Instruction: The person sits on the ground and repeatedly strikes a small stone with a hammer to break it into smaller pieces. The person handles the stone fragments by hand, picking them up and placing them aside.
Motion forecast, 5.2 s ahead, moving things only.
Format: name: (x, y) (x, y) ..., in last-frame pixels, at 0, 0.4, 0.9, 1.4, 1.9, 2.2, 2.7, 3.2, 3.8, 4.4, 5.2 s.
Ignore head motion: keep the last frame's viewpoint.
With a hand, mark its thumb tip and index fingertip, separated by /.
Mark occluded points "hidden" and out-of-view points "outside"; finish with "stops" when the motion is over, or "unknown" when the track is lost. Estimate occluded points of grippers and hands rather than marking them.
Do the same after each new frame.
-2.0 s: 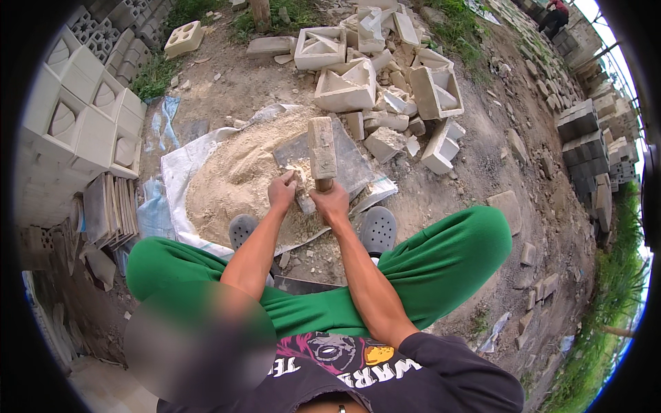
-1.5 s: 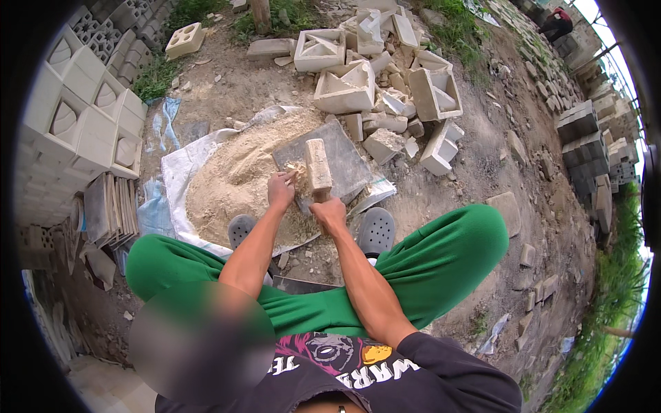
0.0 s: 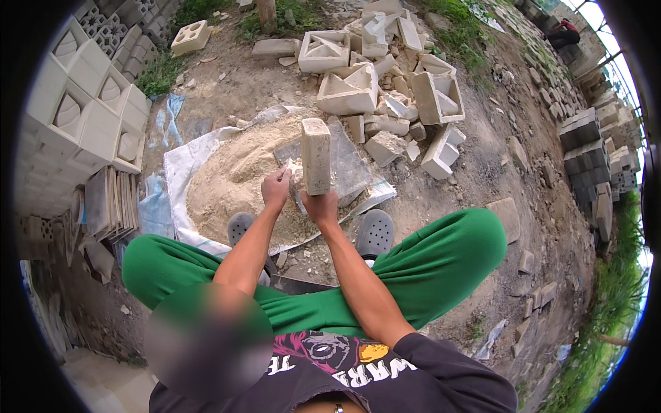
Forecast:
block-headed mallet with wooden handle: (316, 160) (337, 134) (308, 156) (321, 162) (319, 168) (328, 140) (334, 160) (370, 169) (341, 166) (346, 171) (340, 169)
small cream stone chunk: (292, 169) (293, 173) (291, 170) (290, 169) (299, 183) (298, 182) (297, 182) (316, 184) (313, 188) (313, 189) (313, 182)
left hand: (292, 171)/(286, 167) (294, 171)/(289, 169) (291, 168)/(288, 168) (285, 170)/(283, 169) (291, 183)/(289, 185) (297, 187)/(292, 186) (304, 186)/(291, 183) (316, 196)/(297, 183) (321, 198)/(307, 194) (319, 198)/(306, 198) (315, 190)/(310, 182)
right hand: (305, 192)/(314, 188) (318, 175)/(326, 176) (306, 194)/(314, 188) (315, 197)/(321, 197) (315, 202)/(325, 199) (311, 181)/(319, 179) (326, 198)/(333, 196) (352, 204)/(355, 206) (328, 205)/(333, 205) (334, 209)/(339, 210) (332, 208)/(343, 205)

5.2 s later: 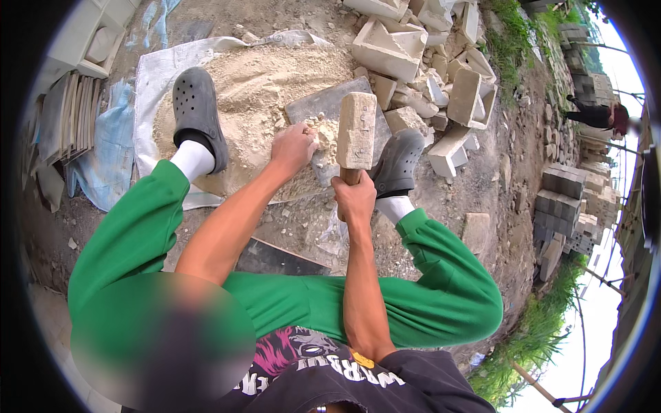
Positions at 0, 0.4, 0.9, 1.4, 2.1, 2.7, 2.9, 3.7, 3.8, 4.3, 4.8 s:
block-headed mallet with wooden handle: (356, 135) (347, 135) (345, 136) (343, 137) (363, 127) (371, 120) (336, 137) (349, 138) (353, 131) (361, 126) (358, 123)
left hand: (316, 145)/(311, 134) (303, 146)/(311, 131) (304, 144)/(305, 140) (306, 145)/(307, 140) (313, 147)/(314, 130) (300, 144)/(314, 129) stops
right hand: (335, 178)/(345, 176) (336, 174)/(346, 173) (334, 174)/(341, 171) (333, 170)/(340, 172) (340, 169)/(345, 170) (343, 156)/(348, 154) (332, 176)/(339, 176) (332, 175)/(338, 176) (335, 171)/(341, 173) (341, 169)/(347, 168) (337, 166)/(340, 168)

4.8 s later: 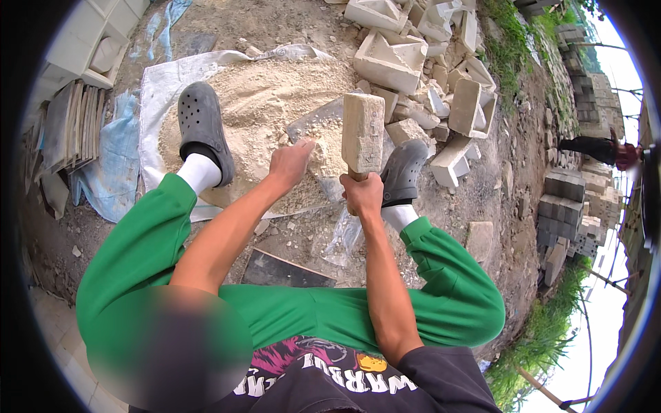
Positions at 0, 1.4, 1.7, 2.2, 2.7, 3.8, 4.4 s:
block-headed mallet with wooden handle: (362, 137) (343, 162) (362, 141) (360, 149) (361, 144) (353, 146) (339, 144)
right hand: (342, 179)/(345, 181) (337, 200)/(344, 202) (349, 186)/(353, 186) (341, 185)/(345, 186) (340, 180)/(345, 183) (333, 184)/(337, 182) (332, 187)/(337, 182)

